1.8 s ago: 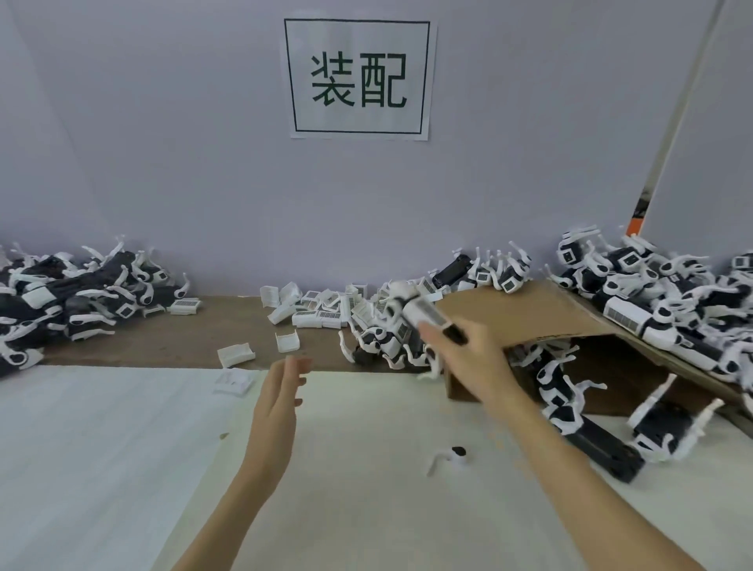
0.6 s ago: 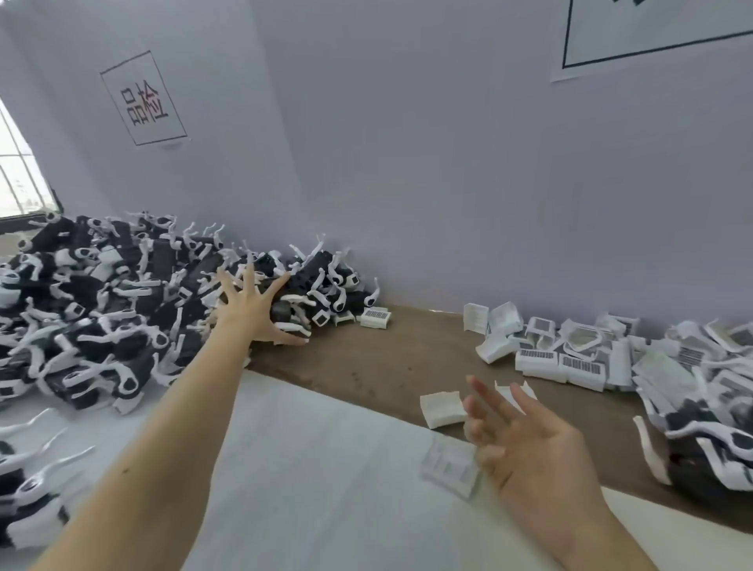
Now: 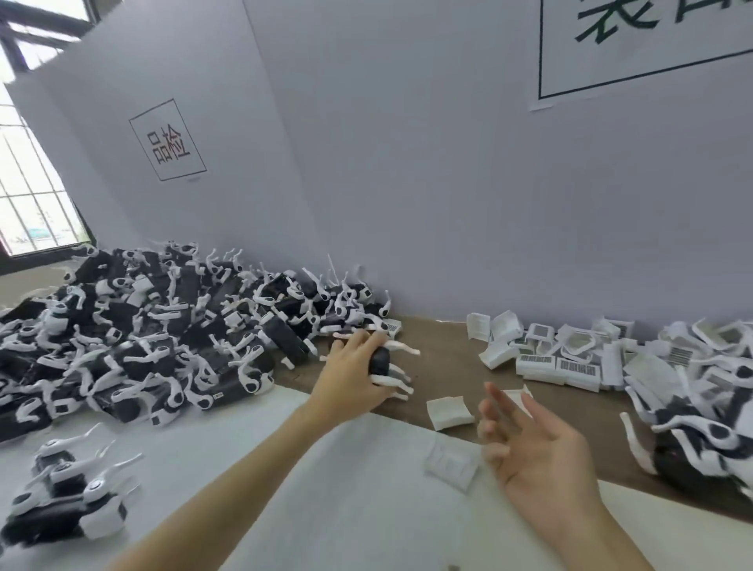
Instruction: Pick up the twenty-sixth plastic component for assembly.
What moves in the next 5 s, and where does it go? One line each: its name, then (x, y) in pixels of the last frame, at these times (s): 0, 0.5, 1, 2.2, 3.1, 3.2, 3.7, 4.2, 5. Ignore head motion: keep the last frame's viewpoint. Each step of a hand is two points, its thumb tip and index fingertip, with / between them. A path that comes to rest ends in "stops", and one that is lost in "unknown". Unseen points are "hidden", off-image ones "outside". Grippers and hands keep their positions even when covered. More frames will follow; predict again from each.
black and white robot dog toy: hidden hidden (423, 369) (418, 389) stops
left hand: (401, 388)/(391, 343) (353, 325)/(326, 321) (400, 354)/(393, 363) outside outside/(715, 528) outside outside (695, 529)/(737, 570) (699, 540)/outside
right hand: (512, 395)/(478, 387) (513, 388)/(480, 381) (540, 386)/(511, 377) outside outside outside outside outside outside

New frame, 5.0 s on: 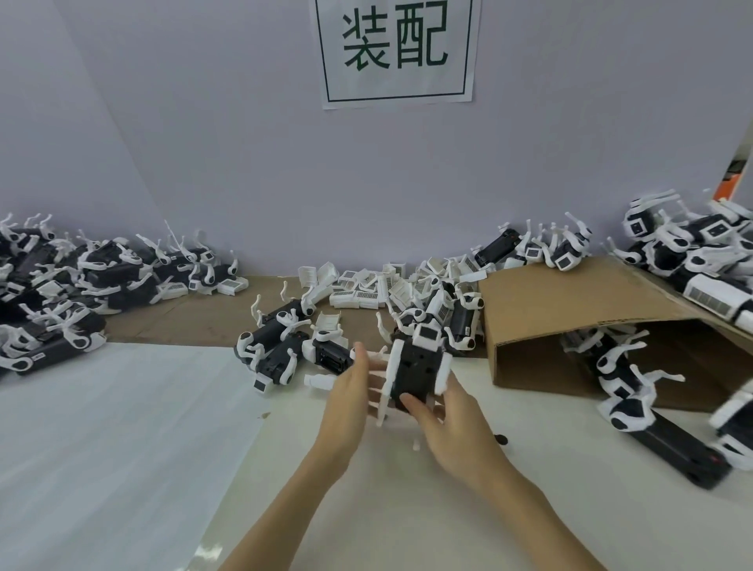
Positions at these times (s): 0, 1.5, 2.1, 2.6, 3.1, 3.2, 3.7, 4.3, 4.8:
black and white robot dog toy: (415, 371) (335, 391) (355, 384) (317, 353) (297, 356) (297, 354) (259, 355) (347, 371) (379, 398)
white plastic cover with barcode: hidden hidden hidden hidden hidden hidden hidden (425, 378) (452, 387)
left hand: (361, 341)/(402, 363) (272, 319)/(336, 356) (339, 336)/(346, 359) (248, 331)/(294, 340) (234, 343)/(275, 335) (231, 342)/(272, 337) (196, 360)/(229, 348) (289, 339)/(318, 360) (337, 348)/(368, 371)
right hand: (401, 398)/(407, 372) (341, 446)/(366, 381) (385, 384)/(378, 374) (353, 359)/(339, 355) (344, 348)/(341, 343) (352, 359)/(345, 343) (338, 355)/(319, 353) (435, 364)/(427, 345) (424, 384)/(443, 362)

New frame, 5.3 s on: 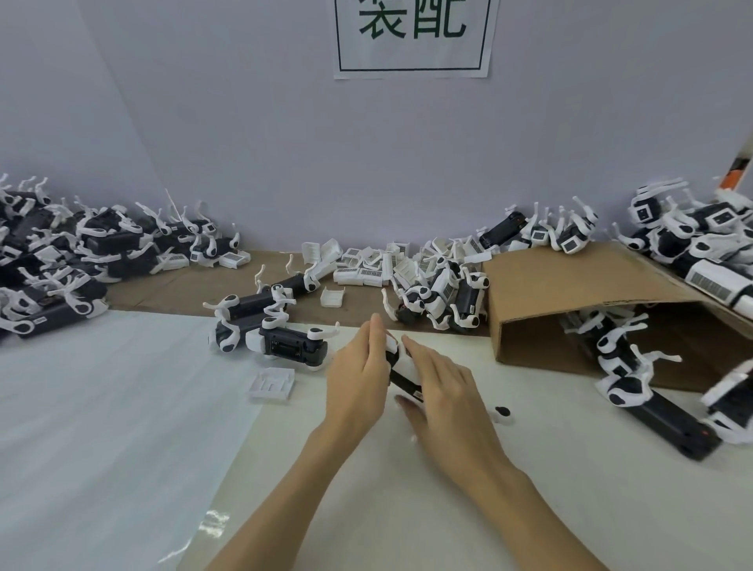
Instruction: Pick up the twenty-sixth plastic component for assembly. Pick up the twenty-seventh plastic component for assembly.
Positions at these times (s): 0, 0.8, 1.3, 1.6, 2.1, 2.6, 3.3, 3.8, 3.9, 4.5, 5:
black and white robot dog toy: (402, 371) (422, 368) (421, 364) (422, 362) (429, 355) (443, 357) (421, 367) hidden hidden hidden hidden
black and white robot dog toy: (291, 345) (291, 345) (291, 345) (291, 345) (291, 345) (291, 345) (291, 345) (303, 342) (319, 339) (413, 340) (416, 342)
white plastic cover with barcode: (407, 363) (433, 363) (431, 364) (432, 364) (440, 353) hidden hidden hidden hidden hidden hidden
left hand: (377, 316)/(387, 355) (416, 338)/(416, 354) (424, 356)/(414, 338) (424, 372)/(415, 341) (428, 350)/(415, 341) (418, 326)/(428, 341) (358, 306)/(368, 334) (333, 353)/(322, 336) (343, 343)/(331, 329) (376, 304)/(404, 319) (382, 309)/(402, 326)
right hand: (394, 395)/(405, 337) (413, 382)/(414, 336) (416, 385)/(431, 347) (424, 372)/(431, 358) (422, 375)/(424, 337) (437, 375)/(432, 349) (437, 353)/(426, 376) (509, 312)/(466, 312) (501, 323)/(468, 320) (451, 327)/(426, 340) (445, 339)/(438, 324)

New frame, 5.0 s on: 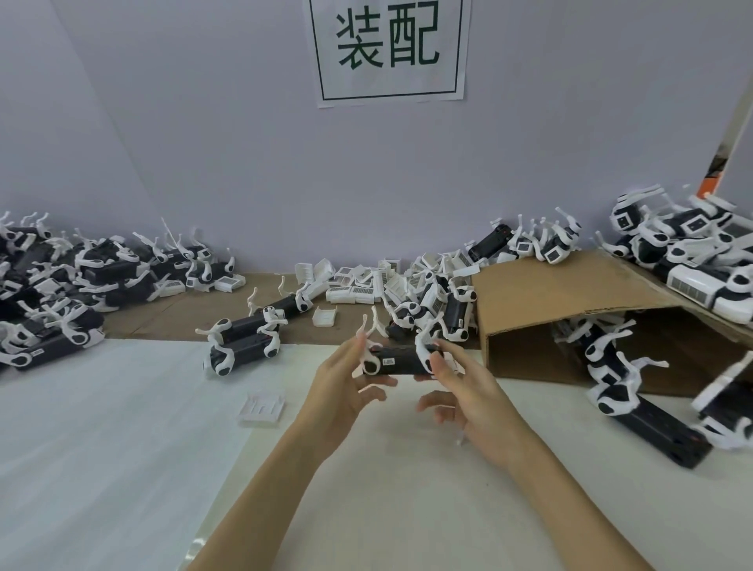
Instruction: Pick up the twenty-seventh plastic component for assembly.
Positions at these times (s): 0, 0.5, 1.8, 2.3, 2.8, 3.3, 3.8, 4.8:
black and white robot dog toy: (400, 359) (401, 371) (403, 359) (400, 361) (409, 357) (394, 354) (390, 364) (353, 377)
left hand: (365, 328)/(387, 344) (381, 345)/(391, 347) (408, 381)/(377, 339) (382, 335)/(393, 368) (402, 363)/(412, 345) (395, 348)/(404, 343) (392, 348)/(394, 326) (298, 318)/(341, 356)
right hand: (428, 354)/(422, 340) (425, 360)/(425, 349) (425, 353)/(429, 337) (422, 354)/(421, 345) (412, 357)/(432, 336) (392, 380)/(388, 364) (405, 376)/(398, 364) (359, 412)/(383, 339)

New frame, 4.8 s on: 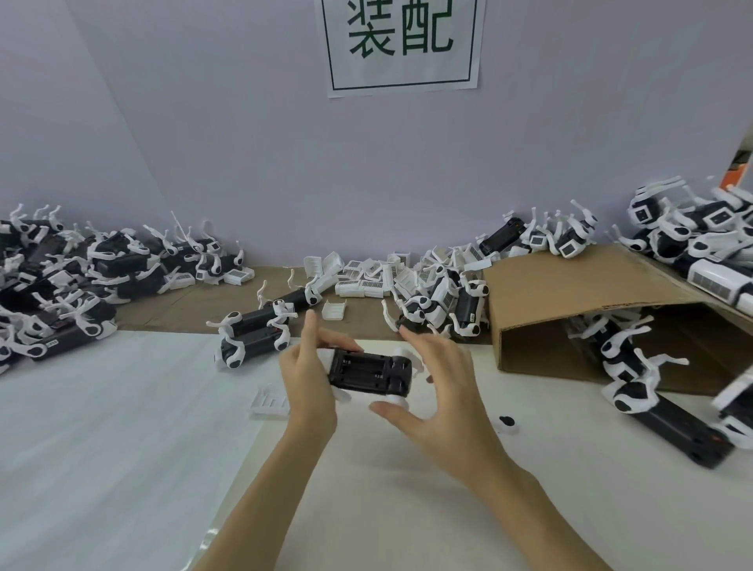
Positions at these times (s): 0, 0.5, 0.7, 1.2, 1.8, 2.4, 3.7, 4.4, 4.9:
black and white robot dog toy: (367, 372) (360, 372) (373, 360) (302, 332) (336, 347) (398, 385) (412, 388) (418, 387) (430, 385)
white plastic cover with barcode: (271, 401) (271, 401) (271, 401) (271, 401) (431, 372) (473, 357) (411, 380) (416, 379) (437, 392)
left hand: (310, 312)/(353, 350) (294, 308)/(352, 342) (338, 303)/(362, 334) (258, 311)/(292, 327) (291, 321)/(319, 340) (364, 336)/(379, 365) (389, 323)/(395, 359) (397, 338)/(404, 364) (431, 378)/(412, 342)
right hand: (371, 407)/(395, 334) (373, 411)/(396, 345) (411, 355)/(409, 347) (294, 405)/(282, 395) (428, 393)/(435, 369) (473, 348)/(461, 355) (403, 406)/(405, 350) (412, 397)/(404, 353) (416, 402)/(432, 379)

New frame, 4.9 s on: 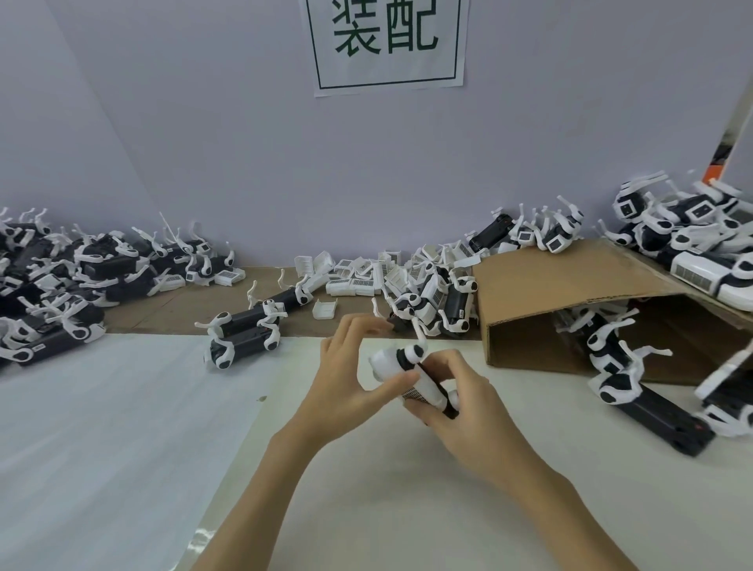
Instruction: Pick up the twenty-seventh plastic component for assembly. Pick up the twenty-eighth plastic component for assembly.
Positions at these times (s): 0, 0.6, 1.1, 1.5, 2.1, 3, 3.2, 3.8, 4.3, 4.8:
black and white robot dog toy: (415, 380) (422, 382) (409, 370) (402, 363) (633, 209) stops
black and white robot dog toy: (244, 344) (244, 344) (244, 344) (244, 344) (244, 344) (347, 330) (406, 357) (412, 361) (406, 358) (424, 360)
white plastic cover with barcode: (425, 387) (429, 382) (420, 368) hidden hidden hidden hidden hidden hidden hidden
left hand: (417, 373)/(399, 339) (422, 368)/(415, 333) (416, 345)/(402, 357) (348, 312)/(380, 347) (273, 361)/(238, 329) (337, 336)/(343, 332) (385, 355)/(397, 348) (395, 352)/(388, 338) (399, 371)/(389, 310) (368, 325)/(394, 333)
right hand: (403, 398)/(419, 374) (440, 367)/(417, 379) (411, 391)/(416, 341) (422, 370)/(420, 366) (489, 294)/(463, 300) (426, 351)/(425, 347) (420, 353)/(419, 346) (430, 350)/(419, 353) (446, 334)/(403, 358) (445, 343)/(436, 349)

